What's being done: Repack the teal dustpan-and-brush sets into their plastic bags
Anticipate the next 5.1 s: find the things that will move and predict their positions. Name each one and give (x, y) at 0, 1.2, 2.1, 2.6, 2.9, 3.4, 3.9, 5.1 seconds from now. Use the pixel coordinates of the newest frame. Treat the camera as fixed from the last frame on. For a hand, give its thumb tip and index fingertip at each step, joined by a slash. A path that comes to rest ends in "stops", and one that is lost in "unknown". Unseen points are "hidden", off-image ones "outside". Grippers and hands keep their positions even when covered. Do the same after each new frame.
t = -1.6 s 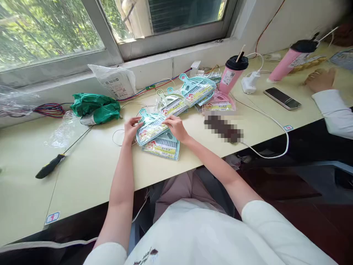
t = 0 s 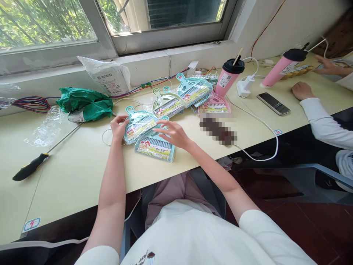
left hand: (130, 120)/(128, 118) (124, 118)/(121, 118) (125, 118)/(123, 117) stops
right hand: (159, 134)/(154, 134) (215, 115)/(208, 117) (226, 128)/(218, 130) (240, 132)/(231, 132) (243, 138)/(233, 137) (228, 136)/(223, 132) (243, 137)/(234, 137) (215, 136)/(228, 122)

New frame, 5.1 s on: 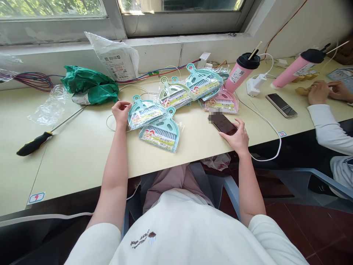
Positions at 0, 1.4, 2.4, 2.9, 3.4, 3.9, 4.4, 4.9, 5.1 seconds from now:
bagged teal dustpan-and-brush set: (161, 134) (161, 134) (161, 134) (161, 134) (161, 134) (157, 132) (189, 134) (176, 92) (178, 92)
right hand: (219, 131)/(234, 118) (238, 119)/(228, 119) (248, 130)/(238, 130) (247, 135)/(238, 136) (227, 130)/(225, 122) (168, 134)/(171, 130) (200, 123)/(196, 119) (165, 99)/(162, 91) (150, 124)/(149, 127)

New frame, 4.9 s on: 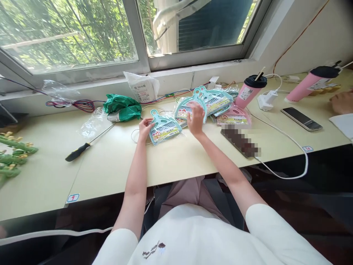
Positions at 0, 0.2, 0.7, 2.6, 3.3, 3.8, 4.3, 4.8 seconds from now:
teal dustpan: (164, 127) (163, 127) (163, 127) (177, 141) (178, 141) (172, 136) (169, 140) (175, 148)
small teal hand brush: (164, 128) (164, 128) (164, 129) (177, 143) (177, 143) (172, 138) (169, 141) (173, 145)
colorful paper label card: (165, 133) (163, 134) (163, 134) (176, 149) (188, 156) (215, 144) (209, 145) (209, 145)
clear plastic bag: (164, 129) (163, 129) (164, 129) (140, 140) (135, 143) stops
left hand: (156, 123)/(153, 120) (156, 123)/(153, 120) (155, 121)/(153, 119) (138, 135)/(145, 132) (163, 141)/(163, 142) (156, 136)/(155, 136) (160, 135)/(162, 135) (167, 142)/(168, 138)
right hand: (181, 115)/(178, 109) (167, 136)/(166, 139) (173, 136)/(167, 136) (183, 149)/(175, 148) (199, 153)/(193, 152) (192, 137)/(184, 135) (174, 133)/(174, 134) (181, 132)/(181, 141)

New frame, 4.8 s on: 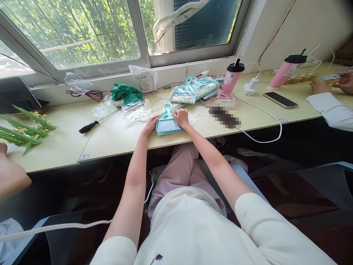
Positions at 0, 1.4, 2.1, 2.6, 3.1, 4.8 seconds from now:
teal dustpan: (168, 124) (162, 116) (163, 119) (159, 118) (163, 121) (166, 120)
small teal hand brush: (168, 122) (187, 121) (188, 121) (174, 114) (164, 121) (166, 122)
left hand: (161, 117)/(163, 115) (151, 113)/(151, 111) (153, 119)/(150, 122) (154, 118)/(152, 115) (159, 115)/(160, 111) (160, 116)/(159, 119)
right hand: (173, 110)/(174, 118) (191, 109)/(189, 110) (189, 112)/(189, 110) (175, 99)/(174, 99) (169, 110)/(165, 108) unknown

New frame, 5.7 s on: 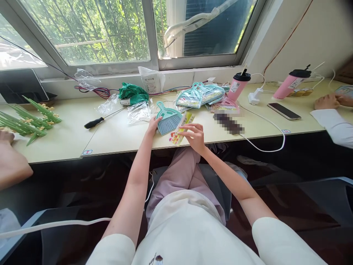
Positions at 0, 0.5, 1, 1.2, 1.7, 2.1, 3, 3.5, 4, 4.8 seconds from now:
teal dustpan: (168, 119) (167, 117) (167, 116) (166, 115) (167, 115) (167, 114) (171, 113) (174, 113) (174, 114) (168, 121)
small teal hand brush: (168, 121) (167, 120) (167, 119) (167, 117) (168, 117) (167, 116) (172, 115) (174, 115) (174, 116) (169, 123)
colorful paper label card: (181, 128) (169, 119) (171, 120) (171, 119) (172, 119) (171, 119) (178, 118) (177, 118) (178, 119) (174, 122)
clear plastic bag: (139, 113) (139, 113) (139, 113) (139, 113) (139, 113) (139, 113) (139, 113) (139, 112) (147, 116) (142, 114)
left hand: (163, 116)/(162, 117) (163, 116)/(160, 117) (164, 117)/(162, 114) (165, 121)/(161, 113) (164, 118)/(161, 113) (164, 121)/(160, 112) (166, 121)/(163, 109) (152, 116)/(148, 111) (158, 121)/(160, 117) (149, 116)/(149, 112)
right hand: (182, 131)/(175, 132) (170, 122)/(164, 119) (168, 125)/(163, 119) (169, 124)/(165, 118) (170, 122)/(167, 117) (171, 119)/(168, 115) (176, 115)/(179, 115) (178, 115)/(181, 115) (179, 116)/(181, 115) (174, 119)/(176, 118)

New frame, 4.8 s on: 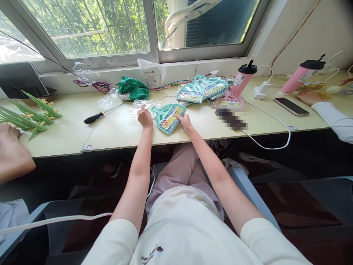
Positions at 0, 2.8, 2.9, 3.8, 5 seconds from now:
clear plastic bag: (142, 110) hidden (143, 96) hidden (138, 110)

